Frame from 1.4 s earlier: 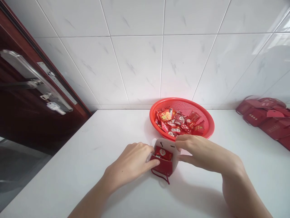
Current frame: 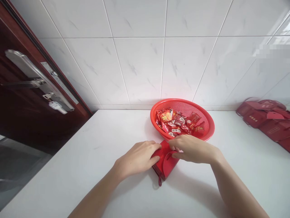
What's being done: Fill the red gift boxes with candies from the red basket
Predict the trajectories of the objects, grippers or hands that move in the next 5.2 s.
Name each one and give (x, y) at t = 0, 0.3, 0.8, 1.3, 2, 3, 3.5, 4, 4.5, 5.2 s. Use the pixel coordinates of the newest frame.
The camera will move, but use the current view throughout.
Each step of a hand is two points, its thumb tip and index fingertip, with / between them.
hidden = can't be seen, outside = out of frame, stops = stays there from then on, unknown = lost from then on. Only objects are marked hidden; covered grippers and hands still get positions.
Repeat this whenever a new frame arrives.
red gift box with gold emblem and cord handles: (164, 160) (164, 161) (160, 167) (159, 167) (149, 166) stops
left hand: (158, 156)/(158, 158) (160, 156)/(156, 161) (154, 165)/(152, 161) (156, 166)/(159, 156) (145, 159)/(150, 155) stops
right hand: (176, 152)/(179, 155) (178, 152)/(178, 154) (171, 159)/(171, 163) (172, 170)/(172, 166) (157, 173)/(160, 166) (158, 172)/(160, 167) (160, 172)/(159, 166) (160, 172)/(160, 167) (160, 171)/(161, 166) (162, 169)/(161, 168)

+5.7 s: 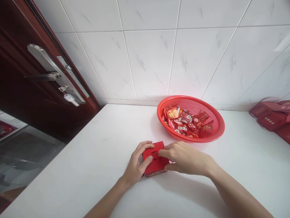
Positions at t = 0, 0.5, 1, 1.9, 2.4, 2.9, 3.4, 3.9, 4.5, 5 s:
left hand: (151, 154)/(155, 149) (151, 154)/(154, 149) (150, 153)/(155, 149) (149, 151)/(154, 146) stops
right hand: (168, 164)/(166, 164) (168, 163)/(167, 163) (169, 164)/(168, 161) (161, 170)/(166, 160) (164, 166)/(167, 160) (165, 166)/(167, 161) stops

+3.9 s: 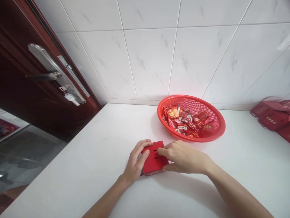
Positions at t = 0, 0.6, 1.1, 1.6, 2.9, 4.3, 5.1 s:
red gift box with gold emblem and cord handles: (155, 159) (154, 159) (155, 159) (155, 158) (150, 160) (155, 133) (163, 125)
left hand: (148, 149)/(153, 146) (148, 149)/(153, 147) (148, 149)/(153, 146) (145, 149)/(151, 143) (130, 153)/(138, 147) (145, 122)/(137, 103) (172, 141)/(149, 112)
right hand: (164, 168)/(167, 162) (165, 168)/(168, 162) (164, 167)/(168, 162) (166, 166)/(171, 161) (169, 143)/(177, 148) (144, 97)/(152, 106) (166, 79)/(171, 91)

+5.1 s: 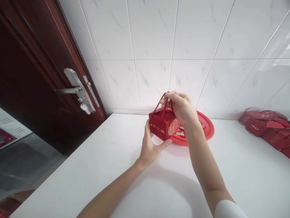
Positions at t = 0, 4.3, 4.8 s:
red gift box with gold emblem and cord handles: (163, 124) (244, 132) (244, 132)
right hand: (165, 94)/(168, 100) (171, 178)/(171, 185) (173, 179)/(171, 186)

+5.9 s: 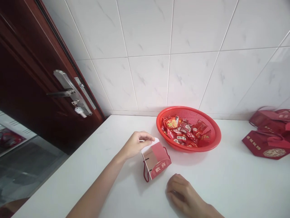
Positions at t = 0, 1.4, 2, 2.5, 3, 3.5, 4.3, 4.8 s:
red gift box with white lining and printed panel: (156, 160) (160, 160) (164, 164) (164, 165) (165, 166) (164, 162) stops
left hand: (154, 141)/(155, 143) (153, 159)/(162, 148) (156, 154)/(160, 147) (161, 159)/(167, 149) (165, 164)/(168, 147) (158, 138)/(159, 137) (158, 139)/(158, 143) (159, 140)/(158, 144)
right hand: (171, 192)/(169, 198) (159, 166)/(167, 169) (171, 167)/(170, 164) (175, 168)/(171, 170) (176, 167)/(171, 166) (184, 148)/(187, 154) (184, 142)/(178, 126) (180, 134)/(180, 132)

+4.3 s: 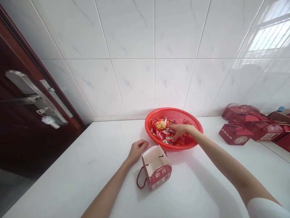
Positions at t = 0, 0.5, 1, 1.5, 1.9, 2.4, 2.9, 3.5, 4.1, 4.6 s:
red wrapped candy with white label: hidden (169, 131) (169, 128) (170, 129) (168, 130) (161, 125) (160, 125) (156, 123) (157, 121) (158, 121)
left hand: (148, 142)/(148, 146) (149, 143)/(148, 148) (149, 143)/(148, 148) (149, 143)/(149, 147) (149, 144)/(148, 147) (151, 128)/(151, 126) (158, 123)/(160, 122) (157, 124)/(159, 124) stops
right hand: (174, 142)/(167, 127) (169, 135)/(169, 133) (170, 130)/(170, 128) (171, 132)/(171, 130) (168, 132)/(168, 131) (166, 126)/(168, 129) (165, 125)/(165, 127) (168, 126)/(167, 127) (169, 125)/(170, 124) (167, 130)/(168, 128)

